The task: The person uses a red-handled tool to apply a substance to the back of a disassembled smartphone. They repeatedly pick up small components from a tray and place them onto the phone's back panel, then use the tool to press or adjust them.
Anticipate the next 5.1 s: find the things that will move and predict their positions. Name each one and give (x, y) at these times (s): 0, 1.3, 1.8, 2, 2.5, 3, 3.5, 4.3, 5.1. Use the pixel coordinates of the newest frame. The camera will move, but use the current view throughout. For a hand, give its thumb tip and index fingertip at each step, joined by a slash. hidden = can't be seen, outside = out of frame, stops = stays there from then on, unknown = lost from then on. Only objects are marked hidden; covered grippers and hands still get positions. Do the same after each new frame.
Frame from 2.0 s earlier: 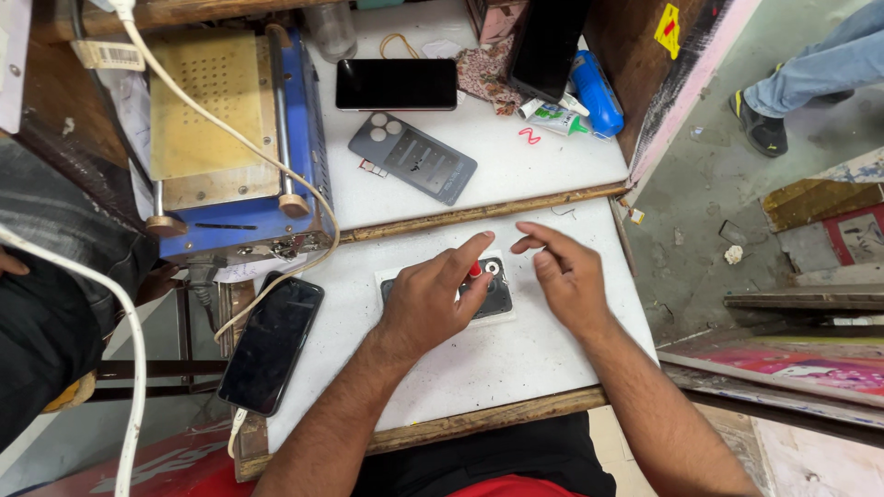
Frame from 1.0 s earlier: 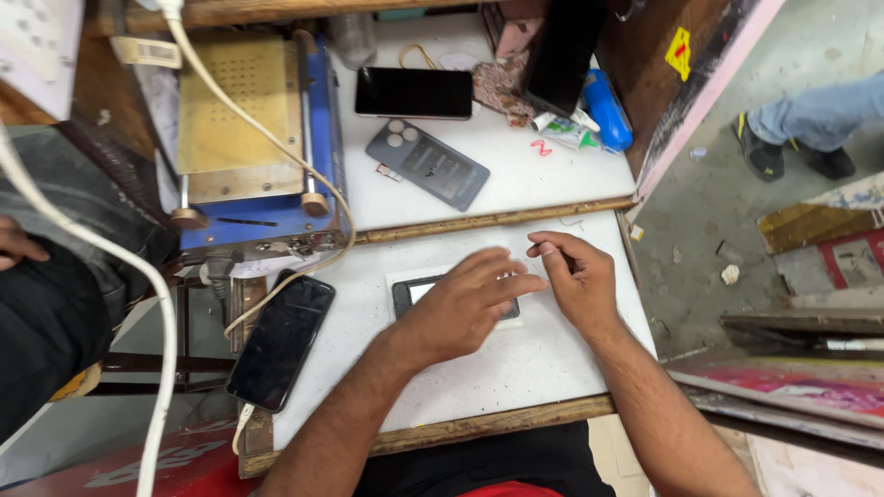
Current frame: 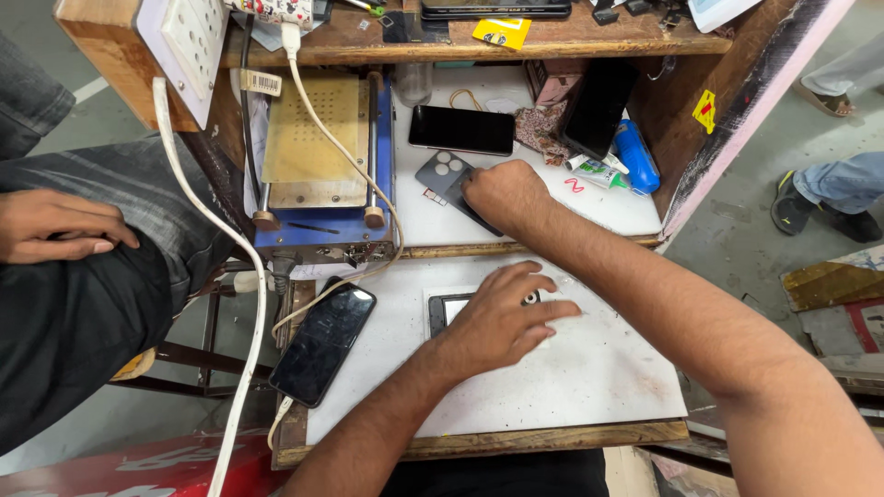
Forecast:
red-handled screwdriver: hidden hidden hidden hidden (507, 311) (512, 317) (507, 315) (490, 319) hidden
left hand: (546, 332)/(570, 311) (545, 325)/(570, 292) (536, 312)/(563, 296) (537, 322)/(560, 300) (518, 323)/(508, 279) (521, 328)/(516, 293) (518, 323)/(512, 289) (499, 335)/(506, 293) (516, 344)/(536, 308)
right hand: (491, 197)/(487, 193) (554, 314)/(553, 301) (544, 319)/(542, 304) (546, 319)/(541, 302) (522, 335)/(525, 322) (519, 338)/(526, 326) (521, 339)/(528, 315) outside (573, 299)/(573, 311)

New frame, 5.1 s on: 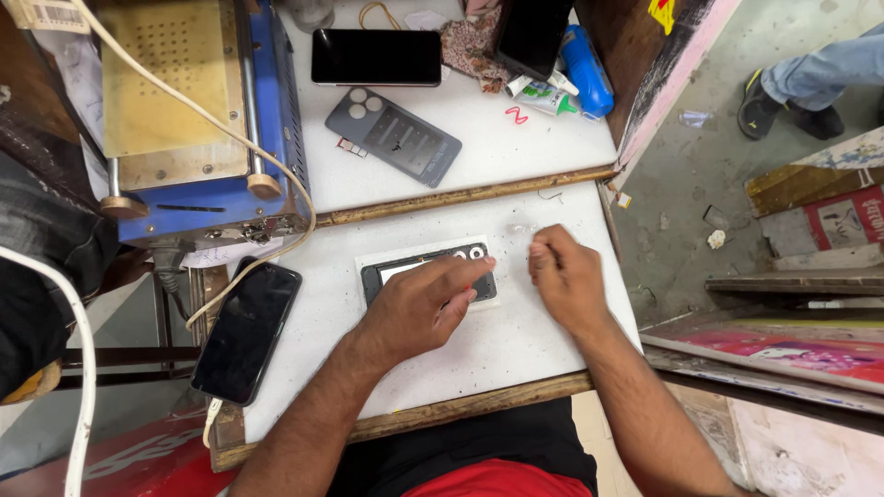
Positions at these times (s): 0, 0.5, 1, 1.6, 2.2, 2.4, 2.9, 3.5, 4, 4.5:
left hand: (473, 299)/(488, 261) (470, 304)/(500, 273) (475, 305)/(497, 272) (488, 297)/(507, 273) (488, 293)/(515, 263) (494, 295)/(520, 269) (490, 293)/(512, 260) (433, 243)/(410, 205) (420, 235)/(398, 197) (430, 242)/(402, 201)
right hand: (532, 242)/(533, 254) (507, 257)/(507, 250) (502, 261)/(495, 246) (514, 246)/(521, 258) (535, 215)/(537, 224) (521, 195)/(530, 196) (446, 160)/(440, 145) (416, 156)/(419, 151) (410, 150)/(414, 133) (504, 233)/(498, 221)

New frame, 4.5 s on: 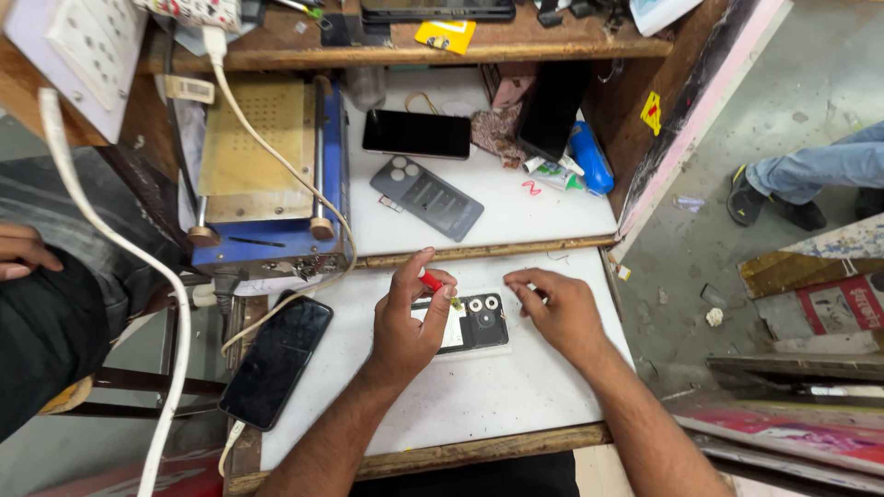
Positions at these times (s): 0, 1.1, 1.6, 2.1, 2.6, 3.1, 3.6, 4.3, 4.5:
red-handled screwdriver: (437, 286) (457, 311) (457, 310) (455, 310) (446, 302) (459, 286) (468, 288) (482, 290) (483, 298)
left hand: (447, 291)/(427, 252) (473, 321)/(452, 284) (474, 319)/(452, 283) (473, 318)/(449, 283) (463, 310)/(440, 275) (471, 295)/(459, 261) (478, 302)/(486, 272) (483, 296)/(501, 258) (487, 296)/(506, 264)
right hand: (514, 289)/(508, 279) (484, 332)/(487, 323) (485, 332)/(489, 325) (486, 332)/(491, 327) (502, 310)/(502, 305) (503, 297)/(496, 287) (492, 304)/(488, 297) (491, 321)/(492, 312) (493, 321)/(495, 311)

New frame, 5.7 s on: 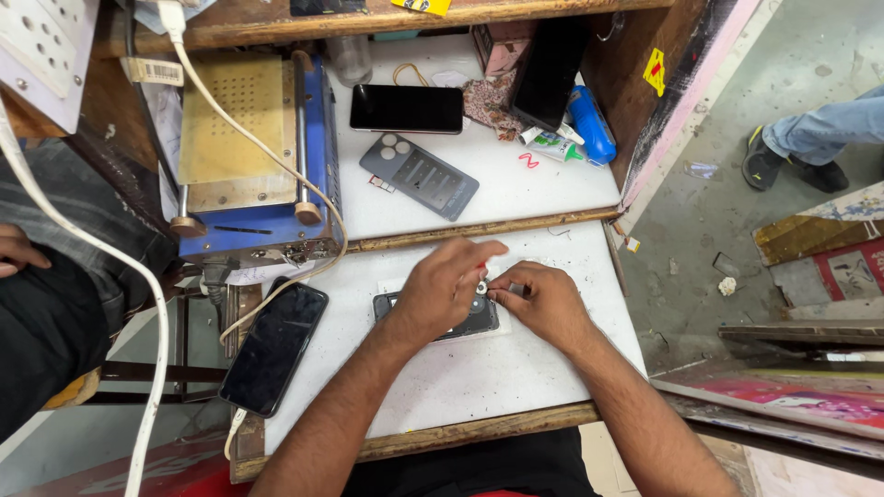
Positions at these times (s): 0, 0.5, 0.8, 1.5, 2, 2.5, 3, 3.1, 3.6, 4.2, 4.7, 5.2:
red-handled screwdriver: (481, 269) (465, 265) (465, 270) (468, 277) (473, 284) hidden hidden hidden hidden hidden (477, 279) (487, 286)
left hand: (481, 274)/(503, 245) (478, 274)/(470, 233) (479, 279)/(458, 240) (485, 287)/(472, 248) (485, 291)/(484, 248) (494, 295)/(521, 265) (502, 288)/(527, 259) (504, 287)/(526, 259) (503, 289)/(517, 260) (489, 288)/(502, 262) (486, 282)/(499, 254) (491, 294)/(511, 267)
right hand: (493, 297)/(497, 289) (491, 291)/(495, 284) (490, 296)/(495, 290) (503, 290)/(503, 251) (534, 262)/(519, 254) (534, 256)/(525, 248) (459, 193)/(449, 179) (444, 185)/(434, 176) (426, 179)/(430, 178) (415, 183)/(418, 178) (428, 179)/(435, 166) (540, 242)/(536, 238)

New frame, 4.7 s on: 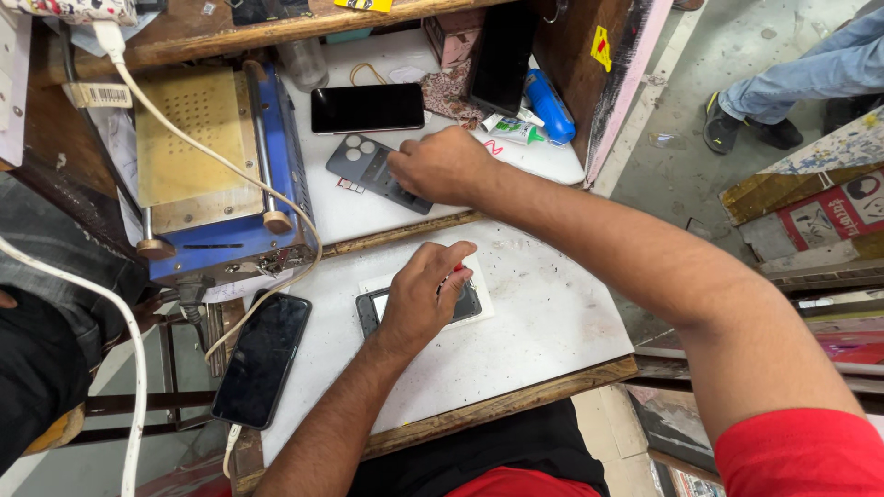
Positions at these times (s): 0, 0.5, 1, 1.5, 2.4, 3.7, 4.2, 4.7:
red-handled screwdriver: (457, 271) (468, 276) (453, 265) (451, 270) (457, 279) (464, 279) (462, 288) (470, 302)
left hand: (466, 273)/(475, 243) (473, 284)/(489, 255) (466, 276)/(456, 231) (468, 279)/(442, 243) (478, 286)/(455, 255) (484, 285)/(461, 253) (484, 294)/(465, 257) (484, 308)/(482, 268)
right hand: (398, 178)/(405, 163) (515, 227)/(511, 223) (490, 275)/(492, 263) (485, 287)/(487, 278) (482, 293)/(484, 280) (480, 290)/(484, 277) (508, 261)/(498, 251) (522, 247)/(515, 254)

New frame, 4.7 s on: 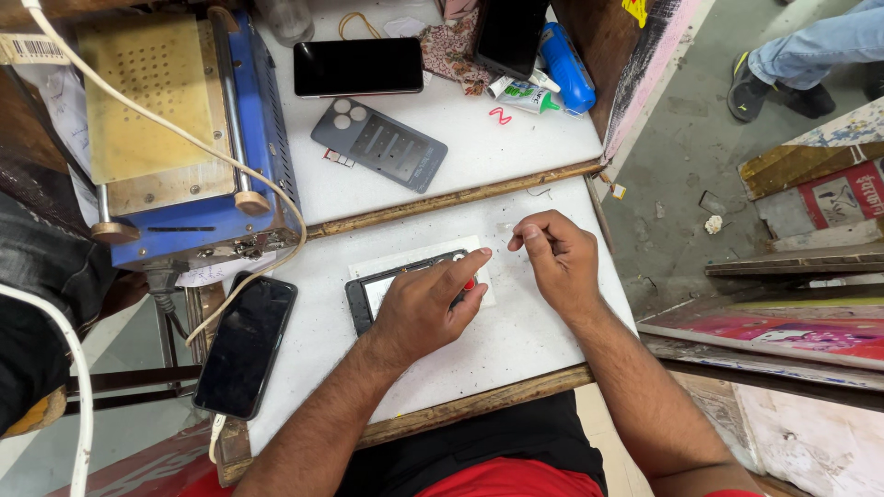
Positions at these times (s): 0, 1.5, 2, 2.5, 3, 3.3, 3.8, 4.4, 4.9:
red-handled screwdriver: (470, 284) hidden hidden hidden hidden hidden (459, 263) (458, 264) (464, 273)
left hand: (484, 290)/(483, 249) (503, 301)/(536, 285) (503, 303)/(538, 287) (505, 298)/(531, 272) (502, 301)/(532, 274) (496, 292)/(503, 256) (481, 272)/(457, 240) (482, 272)/(460, 238) (483, 281)/(472, 239)
right hand: (528, 226)/(519, 232) (426, 161)/(415, 149) (413, 152)/(411, 149) (478, 154)/(487, 151) (509, 246)/(503, 236) (502, 262)/(501, 245) (486, 280)/(488, 267) (502, 268)/(500, 222) (540, 226)/(519, 212)

